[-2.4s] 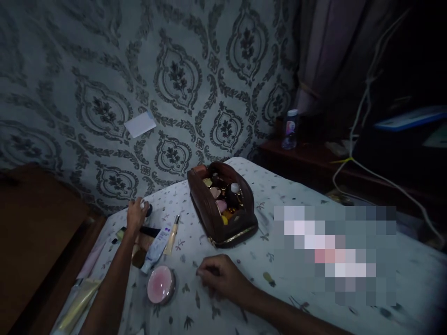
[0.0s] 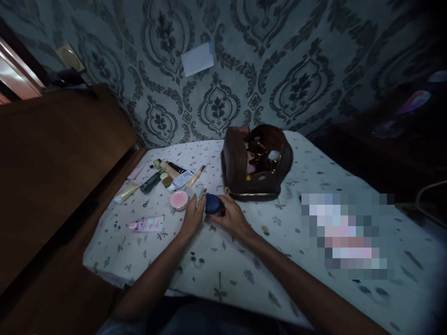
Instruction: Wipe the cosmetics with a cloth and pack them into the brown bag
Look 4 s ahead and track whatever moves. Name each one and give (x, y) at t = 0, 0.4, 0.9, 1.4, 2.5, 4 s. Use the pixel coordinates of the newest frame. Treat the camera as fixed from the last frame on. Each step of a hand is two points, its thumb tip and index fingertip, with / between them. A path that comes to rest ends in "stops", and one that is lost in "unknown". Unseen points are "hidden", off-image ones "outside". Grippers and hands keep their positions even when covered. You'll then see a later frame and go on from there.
round cosmetic jar with dark blue lid: (213, 205) (216, 214) (218, 205) (213, 203) (211, 200) (209, 203)
small white cloth: (202, 197) (213, 202) (208, 200) (200, 214) (200, 199) (195, 198)
left hand: (205, 195)/(208, 188) (213, 205)/(215, 192) (206, 198)/(213, 195) (199, 193)/(202, 191) (202, 196)/(199, 194) (198, 191)/(199, 193)
right hand: (210, 214)/(212, 199) (212, 215)/(209, 209) (209, 213)/(211, 204) (204, 213)/(211, 192) (209, 205)/(208, 199) (206, 213)/(208, 192)

